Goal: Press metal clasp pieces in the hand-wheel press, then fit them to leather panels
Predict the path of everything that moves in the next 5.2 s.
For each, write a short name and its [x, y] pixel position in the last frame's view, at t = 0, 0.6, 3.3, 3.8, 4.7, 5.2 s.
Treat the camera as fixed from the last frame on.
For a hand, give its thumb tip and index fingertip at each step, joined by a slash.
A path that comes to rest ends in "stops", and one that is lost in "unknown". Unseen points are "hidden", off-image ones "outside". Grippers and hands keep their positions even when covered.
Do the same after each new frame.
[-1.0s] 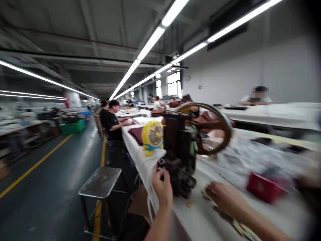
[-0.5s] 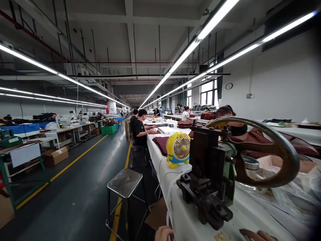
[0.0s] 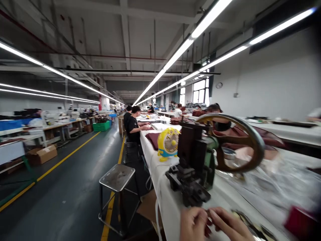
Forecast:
small metal clasp piece: hidden hidden hidden hidden [202, 217] [182, 182]

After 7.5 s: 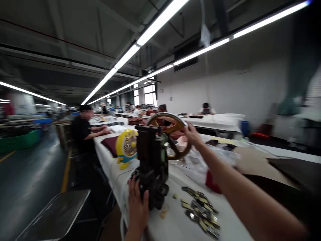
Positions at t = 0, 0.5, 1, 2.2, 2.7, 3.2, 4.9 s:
left hand: [143, 191]/[139, 181] [142, 179]/[144, 180] [122, 218]/[125, 220] [139, 187]/[136, 182] [142, 183]/[139, 183] [142, 183]/[138, 182] [177, 207]/[171, 202]

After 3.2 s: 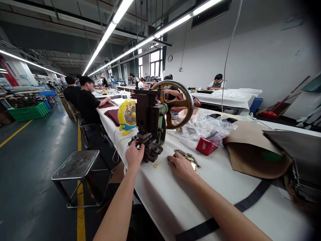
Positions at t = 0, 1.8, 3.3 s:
small metal clasp piece: hidden [164, 158] [143, 142]
left hand: [142, 144]/[139, 144] [168, 160]/[164, 158] [144, 147]/[146, 141]
right hand: [171, 162]/[168, 158] [165, 165]/[163, 157] [164, 167]/[159, 167]

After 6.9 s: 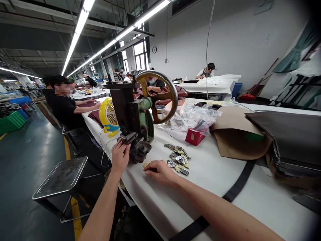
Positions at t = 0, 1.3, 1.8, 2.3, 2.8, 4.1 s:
left hand: [129, 146]/[131, 143] [137, 156]/[126, 144] unknown

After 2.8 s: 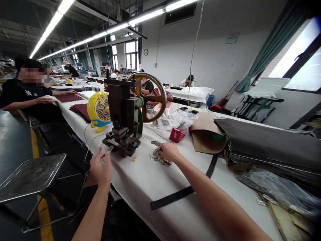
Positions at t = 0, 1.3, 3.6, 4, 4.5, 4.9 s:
left hand: [107, 153]/[108, 154] [120, 140]/[122, 139] [121, 144]/[118, 140] [119, 137]/[119, 139] [118, 139]/[118, 140] [120, 136]/[120, 139]
right hand: [160, 153]/[161, 154] [145, 164]/[139, 163] [154, 91]/[157, 81] [148, 103]/[149, 87] [153, 153]/[151, 148] [126, 137]/[125, 135]

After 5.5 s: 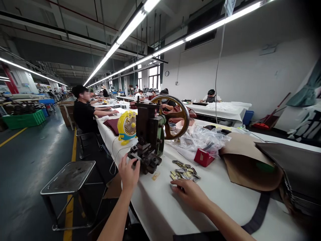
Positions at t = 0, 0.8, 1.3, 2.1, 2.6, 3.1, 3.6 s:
small metal clasp piece: hidden hidden hidden [171, 182] [169, 181] [140, 157] [141, 152]
left hand: [136, 162]/[136, 161] [141, 156]/[140, 156] [171, 169]/[168, 167] [174, 182]/[171, 176] [172, 185]/[172, 177] [140, 160]/[140, 156] [143, 156]/[144, 154]
right hand: [176, 188]/[171, 185] [179, 176]/[175, 172] [171, 182]/[172, 182] [174, 179]/[170, 180] [170, 182]/[169, 185] [168, 186]/[168, 190] [168, 188]/[166, 193]

